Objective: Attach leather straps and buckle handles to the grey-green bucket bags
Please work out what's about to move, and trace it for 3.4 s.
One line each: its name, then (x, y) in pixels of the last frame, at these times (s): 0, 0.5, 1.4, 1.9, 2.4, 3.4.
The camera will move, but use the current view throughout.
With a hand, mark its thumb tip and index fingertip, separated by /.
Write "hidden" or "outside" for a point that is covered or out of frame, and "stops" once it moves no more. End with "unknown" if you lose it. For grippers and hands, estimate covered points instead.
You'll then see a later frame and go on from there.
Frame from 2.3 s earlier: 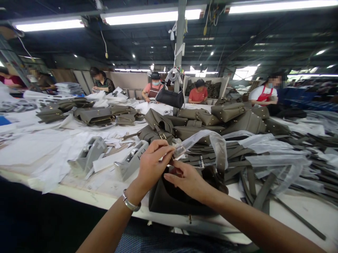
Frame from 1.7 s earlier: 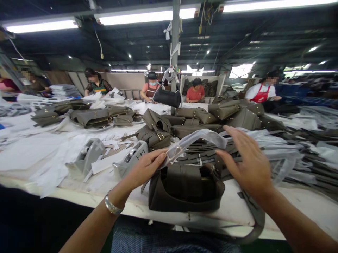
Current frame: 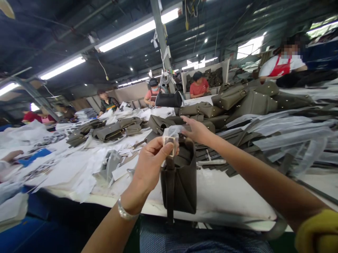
grey-green bucket bag: (180, 177) (187, 181) (194, 174) (195, 174) (194, 175) (195, 179)
plastic-wrapped leather strap: (172, 134) (178, 136) (185, 136) (178, 138) (176, 138) (182, 138)
awl with pale wrapped handle: (211, 162) (211, 162) (211, 162) (211, 162) (211, 162) (235, 181)
left hand: (172, 143)/(173, 145) (187, 159)/(188, 157) (209, 179)/(204, 184) (208, 178)/(204, 186) (205, 179)/(200, 187) (206, 177)/(204, 184)
right hand: (183, 129)/(181, 120) (185, 190)/(188, 184) (215, 188)/(212, 201) (211, 188)/(209, 201) (209, 187)/(210, 204) (231, 181)/(225, 179)

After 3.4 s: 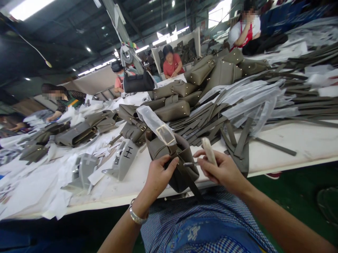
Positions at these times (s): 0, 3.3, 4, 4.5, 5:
grey-green bucket bag: (173, 160) (57, 131) stops
plastic-wrapped leather strap: (155, 123) (42, 155) stops
grey-green bucket bag: hidden (125, 101) (146, 159) (151, 159) (141, 162)
awl with pale wrapped handle: (208, 153) (181, 161) hidden hidden hidden
left hand: (178, 159)/(178, 165) (105, 86)/(109, 89) (134, 139)/(134, 134) (120, 145)/(125, 146) (116, 125)/(125, 126)
right hand: (198, 157)/(195, 156) (186, 159)/(184, 148) (176, 149)/(169, 143) (177, 139)/(169, 130) (174, 145)/(168, 140)

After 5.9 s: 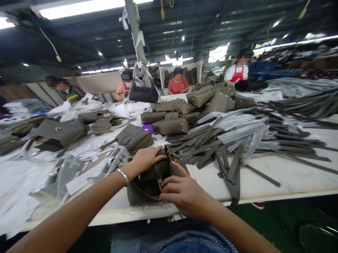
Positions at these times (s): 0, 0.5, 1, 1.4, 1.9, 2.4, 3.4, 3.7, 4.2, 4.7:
grey-green bucket bag: (156, 179) (161, 174) (167, 175) stops
plastic-wrapped leather strap: hidden (227, 122) (223, 114) (192, 147) (154, 165) (153, 170) (163, 165) (161, 169) (160, 161) (157, 177)
left hand: (167, 157)/(163, 149) (162, 156)/(163, 147) (171, 142)/(171, 137) (207, 117)/(209, 132) (138, 176)/(129, 187) (150, 177)/(142, 185) (138, 170)/(151, 164) (128, 181)/(150, 174) (132, 168)/(145, 159) (177, 152)/(177, 161)
right hand: (168, 197)/(159, 202) (214, 119)/(215, 124) (221, 105)/(219, 107) (187, 168)/(186, 175) (208, 142)/(199, 143) (195, 149)/(187, 151) (199, 151)/(193, 149) (192, 161)/(189, 156) (191, 164)/(189, 158) (183, 150)/(177, 153)

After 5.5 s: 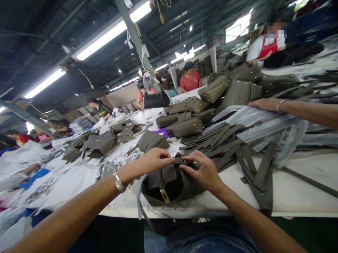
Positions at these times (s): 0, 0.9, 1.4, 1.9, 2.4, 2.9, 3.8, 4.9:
grey-green bucket bag: (170, 183) (171, 188) (171, 189) (172, 190) (175, 188) (177, 194) stops
plastic-wrapped leather strap: (172, 162) (178, 167) (180, 169) (182, 169) (182, 165) (183, 176) (188, 177) (181, 179)
left hand: (177, 159)/(169, 167) (182, 166)/(176, 171) (182, 167)/(175, 172) (185, 169)/(178, 174) (185, 167)/(189, 161) (188, 184)/(189, 172) (185, 183)/(185, 172) (185, 183)/(184, 175)
right hand: (181, 166)/(182, 160) (181, 172)/(185, 168) (183, 173)/(186, 167) (183, 174)/(184, 167) (185, 175)/(186, 168) (190, 176)/(188, 176) (218, 182)/(215, 182) (194, 181)/(192, 180)

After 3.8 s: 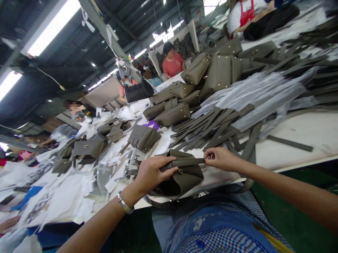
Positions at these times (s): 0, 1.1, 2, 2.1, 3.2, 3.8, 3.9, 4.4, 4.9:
grey-green bucket bag: (173, 176) (170, 178) (172, 177) (171, 175) (167, 175) (164, 176) stops
plastic-wrapped leather strap: (180, 162) (171, 166) (172, 164) (169, 162) (166, 164) (167, 170) (167, 172) (162, 170) (162, 170)
left hand: (176, 169)/(175, 159) (176, 169)/(174, 162) (171, 165)/(169, 163) (167, 161)/(165, 161) (172, 164)/(171, 162) (171, 169)/(171, 165) (171, 170)/(171, 166) (172, 170)/(172, 166) (172, 168)/(167, 178)
right hand: (208, 161)/(206, 161) (184, 165)/(183, 165) (201, 159)/(194, 158) (198, 167)/(193, 165) (180, 168)/(177, 169) (176, 168)/(178, 169) (176, 168)/(179, 169) (176, 170)/(173, 171) (174, 170)/(174, 173)

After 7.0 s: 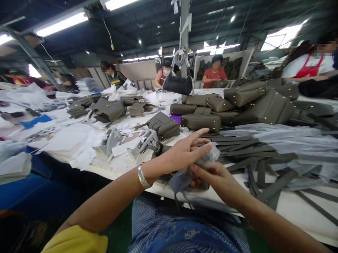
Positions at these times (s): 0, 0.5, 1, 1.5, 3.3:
plastic-wrapped leather strap: (193, 167) (200, 142) (181, 157) (167, 128) (180, 87)
left hand: (212, 148)/(211, 130) (152, 164)/(148, 177) (134, 151)/(137, 150) (133, 145)/(138, 142) unknown
right hand: (191, 167)/(189, 177) (219, 153)/(215, 169) (182, 153)/(180, 149) (179, 138)/(186, 147) (174, 110)/(159, 114)

